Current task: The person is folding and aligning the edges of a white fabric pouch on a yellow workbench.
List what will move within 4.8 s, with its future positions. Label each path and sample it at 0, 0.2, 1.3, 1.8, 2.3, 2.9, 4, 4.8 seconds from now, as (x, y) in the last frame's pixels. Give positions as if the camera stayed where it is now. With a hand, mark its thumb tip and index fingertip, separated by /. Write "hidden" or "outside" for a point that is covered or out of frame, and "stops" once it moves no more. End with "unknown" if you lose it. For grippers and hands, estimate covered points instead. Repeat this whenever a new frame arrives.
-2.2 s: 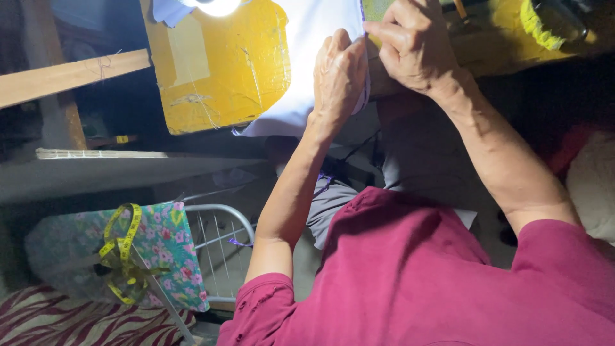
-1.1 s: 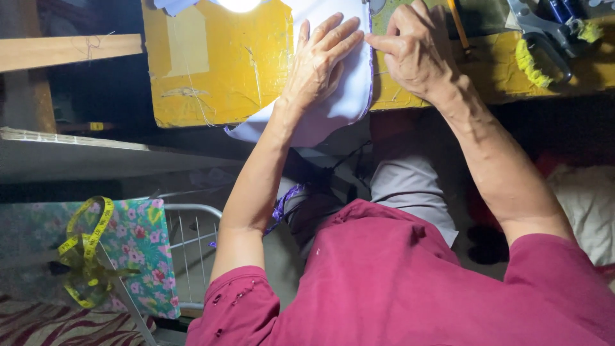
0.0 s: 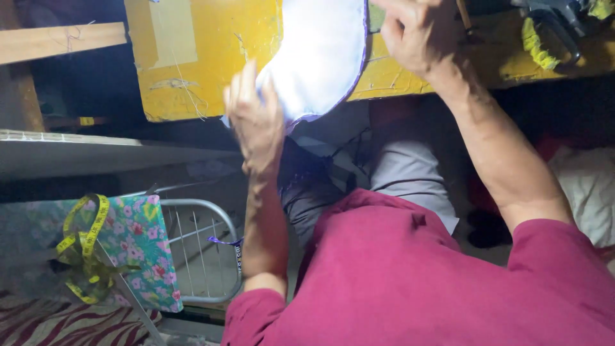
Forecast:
white fabric pouch with purple trim: (319, 56) (315, 58) (297, 62) (295, 57) (298, 56) (290, 54) (287, 42) (290, 42)
left hand: (265, 78)/(253, 60) (280, 105)/(252, 82) (340, 43)/(339, 42) (355, 41)/(358, 30) (358, 41)/(362, 35) (354, 51)/(363, 32) (358, 22)/(362, 13) (350, 20)/(358, 9)
right hand: (394, 6)/outside (382, 38)/(359, 35) (399, 34)/(372, 26) (389, 30)/(370, 35) (395, 34)/(372, 25) (376, 20)/(359, 25) outside (383, 24)/(386, 37)

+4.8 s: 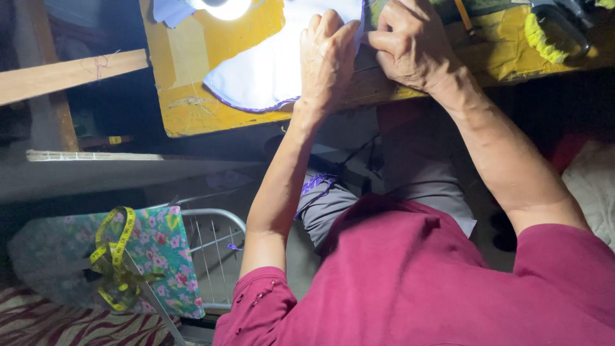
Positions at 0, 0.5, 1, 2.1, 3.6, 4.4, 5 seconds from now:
left hand: (349, 30)/(357, 20) (354, 30)/(359, 23) (356, 35)/(358, 30) (359, 30)/(362, 11) (354, 48)/(363, 21) (355, 32)/(361, 7) (336, 20)/(347, 14)
right hand: (381, 32)/(385, 44) (387, 34)/(382, 42) (392, 32)/(363, 20) (387, 19)/(364, 6) (388, 21)/(362, 17) (381, 16)/(356, 5) (389, 40)/(379, 38)

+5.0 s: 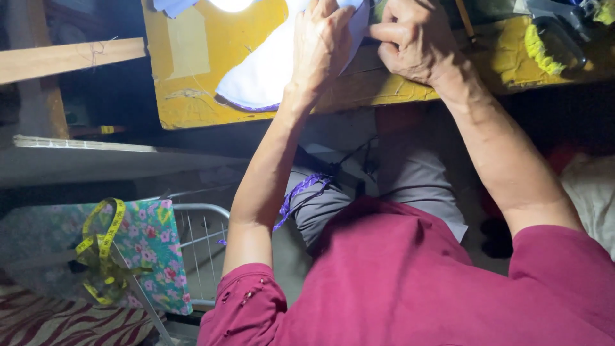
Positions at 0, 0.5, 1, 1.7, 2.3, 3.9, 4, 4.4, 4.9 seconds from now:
left hand: (340, 18)/(352, 13) (354, 22)/(361, 16) (355, 44)/(365, 21) (359, 24)/(365, 4) (342, 20)/(351, 12) (354, 33)/(362, 14) (353, 33)/(361, 13) (354, 24)/(361, 9) (351, 17)/(356, 12)
right hand: (392, 41)/(382, 39) (393, 37)/(392, 38) (391, 20)/(365, 12) (397, 18)/(375, 7) (389, 39)/(367, 31) (387, 21)/(362, 6) unknown

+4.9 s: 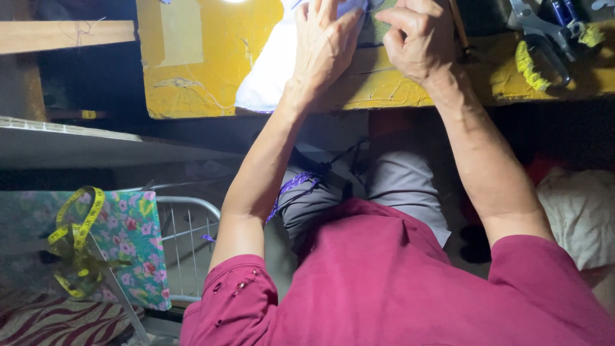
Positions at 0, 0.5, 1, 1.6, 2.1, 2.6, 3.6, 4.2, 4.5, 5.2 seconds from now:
white fabric pouch with purple trim: (296, 50) (297, 49) (299, 47) (300, 48) (308, 49) (315, 48) (313, 46) (318, 44) stops
left hand: (354, 18)/(359, 14) (343, 18)/(350, 15) (354, 27)/(359, 27) (347, 48)/(365, 18) (359, 31)/(367, 7) (347, 23)/(355, 15) (354, 45)/(367, 21) (359, 30)/(370, 10) (350, 33)/(363, 16) (345, 28)/(359, 18)
right hand: (399, 26)/(379, 18) (388, 39)/(372, 37) (393, 37)/(370, 26) (391, 27)/(366, 12) (396, 23)/(377, 11) (392, 41)/(376, 36) (397, 28)/(371, 13) (395, 24)/(372, 3) (397, 27)/(381, 24) (390, 42)/(374, 33)

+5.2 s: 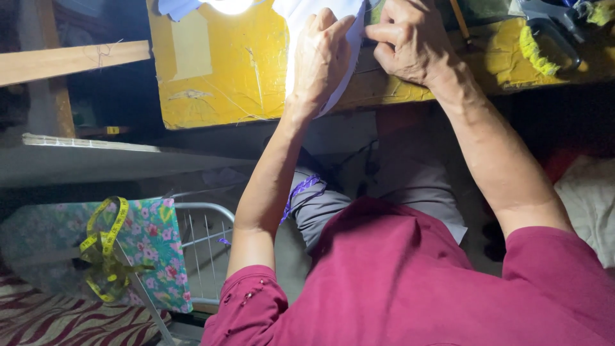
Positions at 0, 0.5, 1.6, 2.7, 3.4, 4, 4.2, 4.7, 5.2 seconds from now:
white fabric pouch with purple trim: (319, 50) (320, 48) (317, 55) (313, 63) (312, 40) (314, 40) (315, 39) (319, 38) (318, 34)
left hand: (340, 31)/(353, 21) (349, 33)/(360, 28) (352, 39)/(359, 27) (338, 43)/(343, 28) (335, 35)/(341, 8) (338, 22)/(345, 24) (326, 27)/(344, 28) (347, 26)/(350, 24) (335, 22)/(341, 24)

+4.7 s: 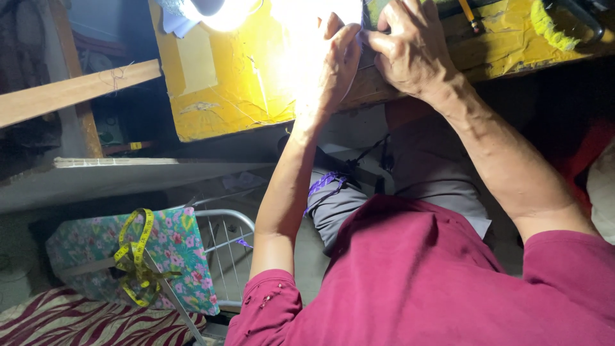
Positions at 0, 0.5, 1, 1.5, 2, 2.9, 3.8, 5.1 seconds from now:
white fabric pouch with purple trim: (315, 44) (314, 40) (315, 35) (316, 30) (321, 37) (320, 31) (318, 29) (311, 25)
left hand: (343, 29)/(346, 27) (330, 26)/(336, 28) (355, 41)/(357, 34) (354, 29)/(355, 30) (351, 41)/(341, 52) (349, 24)/(348, 22) (353, 30)/(358, 30) (350, 19)/(354, 16)
right hand: (377, 33)/(369, 34) (388, 35)/(363, 30) (374, 23)/(358, 25) (378, 16)/(357, 13) (393, 14)/(374, 3) (381, 38)/(360, 35) (385, 33)/(365, 33) (380, 11)/(357, 5)

